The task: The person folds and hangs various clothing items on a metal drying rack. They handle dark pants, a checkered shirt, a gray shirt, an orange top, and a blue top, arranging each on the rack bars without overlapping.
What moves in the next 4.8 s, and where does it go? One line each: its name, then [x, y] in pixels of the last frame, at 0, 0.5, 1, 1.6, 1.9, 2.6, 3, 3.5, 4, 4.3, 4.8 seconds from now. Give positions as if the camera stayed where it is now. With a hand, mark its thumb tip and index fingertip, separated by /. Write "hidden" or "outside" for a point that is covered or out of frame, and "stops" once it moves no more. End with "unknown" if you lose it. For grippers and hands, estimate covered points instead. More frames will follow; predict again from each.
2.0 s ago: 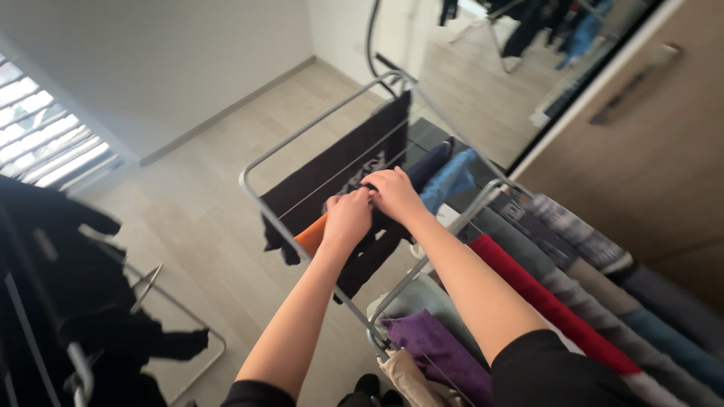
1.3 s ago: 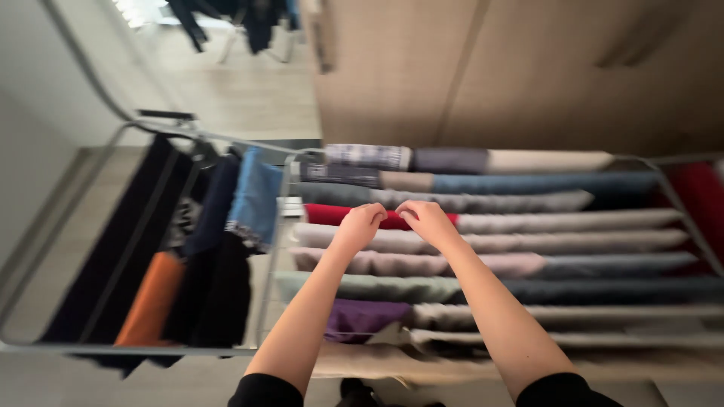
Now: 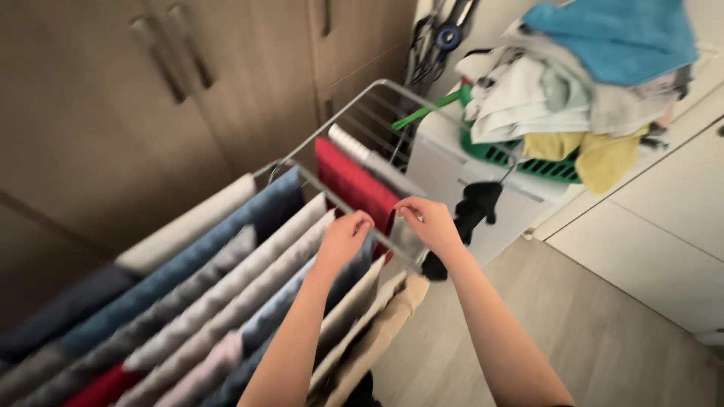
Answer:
bright blue top: [617, 36] [617, 36] [641, 21] [649, 23] outside [502, 170] [381, 221] [308, 336] [276, 346] [287, 381] [295, 365]
left hand: [367, 223]/[371, 226] [425, 179]/[428, 182] [476, 145]/[478, 148] [518, 121]/[517, 116] [565, 99]/[528, 49] [339, 195]/[338, 180] [162, 371]/[146, 376] outside outside [250, 302]/[246, 308] [208, 305]/[204, 298]
right hand: [403, 209]/[396, 210] [473, 140]/[467, 139] [584, 49]/[589, 36] [631, 12]/[632, 9] outside [488, 71]/[501, 78] [424, 100]/[428, 96] [423, 141]/[408, 138] [315, 173]/[311, 167] [245, 273]/[244, 274] [229, 305]/[210, 293]

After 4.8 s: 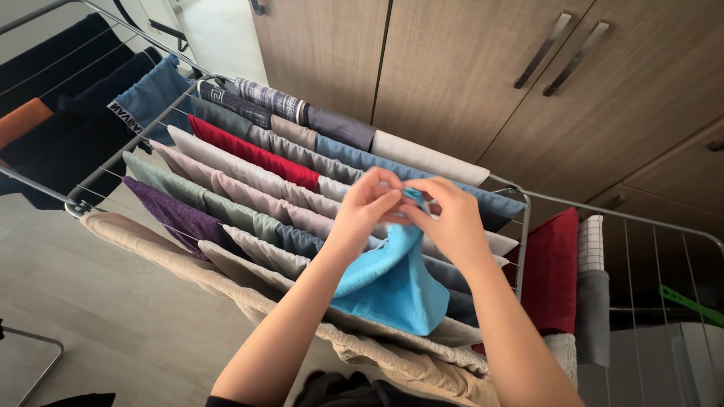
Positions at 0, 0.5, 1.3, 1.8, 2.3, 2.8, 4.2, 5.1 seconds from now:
bright blue top: [393, 277] [405, 217] [348, 175] [351, 234] [362, 222] [387, 224] [238, 187] [73, 185]
left hand: [399, 191]/[401, 186] [351, 207]/[345, 195] [234, 169]/[237, 174] [322, 255]/[319, 247] [313, 218]/[317, 214] [296, 163]/[300, 148] [86, 147]/[82, 152] [36, 177]/[16, 159]
right hand: [403, 207]/[407, 188] [470, 142]/[465, 133] [448, 217]/[445, 212] [317, 281]/[322, 260] [348, 234]/[345, 222] [455, 233]/[454, 221] [372, 134]/[378, 144] [70, 149]/[81, 141]

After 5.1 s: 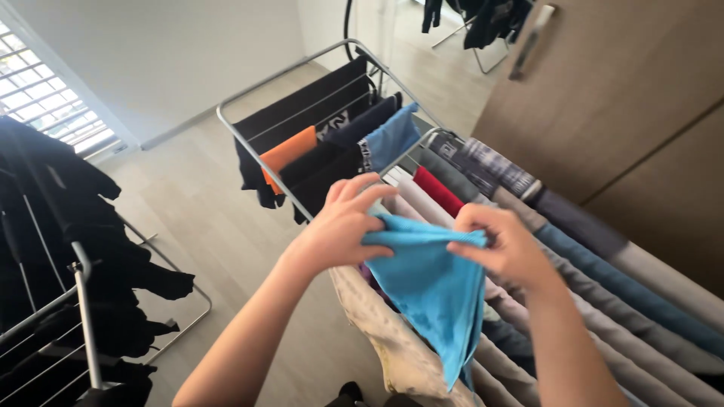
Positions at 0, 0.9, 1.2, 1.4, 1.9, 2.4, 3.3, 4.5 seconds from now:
bright blue top: [436, 283] [359, 90] [354, 44] [352, 99] [347, 123] [349, 132] [328, 111] [339, 116]
left hand: [394, 257]/[379, 232] [317, 62]/[309, 63] [317, 59]/[314, 42] [335, 122]/[333, 115] [344, 123]/[335, 129] [328, 126]/[322, 137] [317, 120]/[313, 105] [293, 160]/[294, 158]
right hand: [444, 246]/[462, 244] [399, 31]/[408, 29] [391, 30]/[384, 15] [390, 91]/[381, 83] [372, 116]/[358, 121] [365, 117]/[353, 122] [348, 110]/[347, 107] [320, 142]/[309, 131]

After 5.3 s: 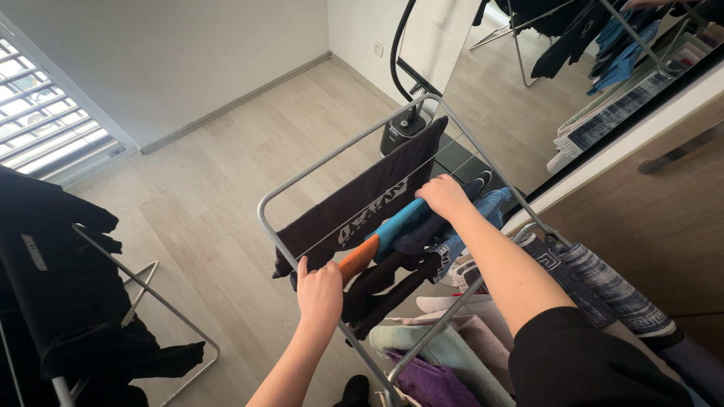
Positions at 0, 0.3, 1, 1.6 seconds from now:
bright blue top: [400, 223] [411, 206] [420, 201] [419, 206]
orange top: [355, 260] [363, 251] [367, 248] [369, 254]
left hand: [328, 281]/[332, 281] [355, 268]/[349, 258] [355, 261]/[350, 262] [378, 228]/[388, 231]
right hand: [430, 201]/[422, 200] [396, 227]/[380, 223] [388, 230]/[383, 225] [386, 236]/[397, 238]

